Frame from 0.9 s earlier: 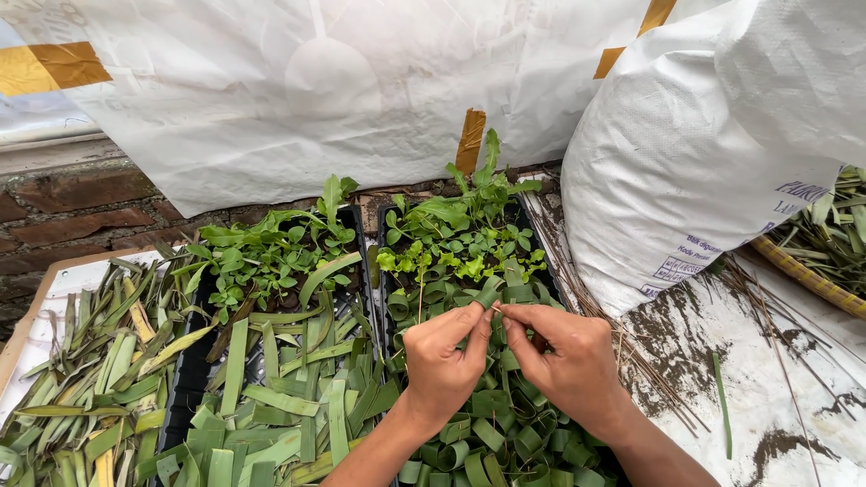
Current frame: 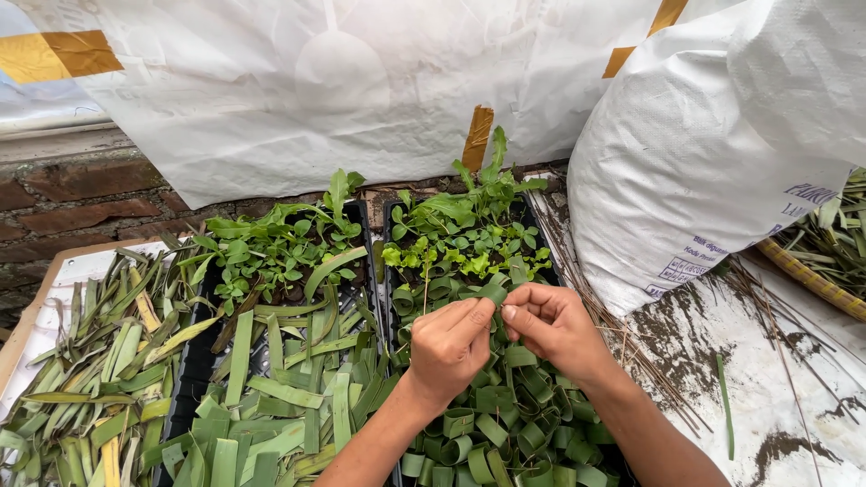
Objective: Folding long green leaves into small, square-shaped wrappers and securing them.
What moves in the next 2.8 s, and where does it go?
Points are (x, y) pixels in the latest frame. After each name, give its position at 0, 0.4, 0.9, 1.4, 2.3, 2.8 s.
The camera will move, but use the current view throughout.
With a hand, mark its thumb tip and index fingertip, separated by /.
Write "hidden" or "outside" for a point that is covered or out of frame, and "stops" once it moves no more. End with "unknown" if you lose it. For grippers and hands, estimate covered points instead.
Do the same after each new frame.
folded green leaf loop: (494, 292) (490, 291) (484, 284) (429, 253) (446, 262) (446, 265)
thin brown stick: hidden hidden hidden hidden (622, 245) (595, 267)
left hand: (489, 302)/(496, 303) (479, 298)/(494, 298) (472, 289)/(489, 289) (429, 262)/(437, 250) (448, 276)/(450, 257) (454, 281)/(461, 260)
right hand: (500, 313)/(502, 320) (500, 305)/(492, 304) (490, 294)/(481, 293) (627, 303)/(624, 288) (651, 288)/(650, 296) (618, 285)/(604, 288)

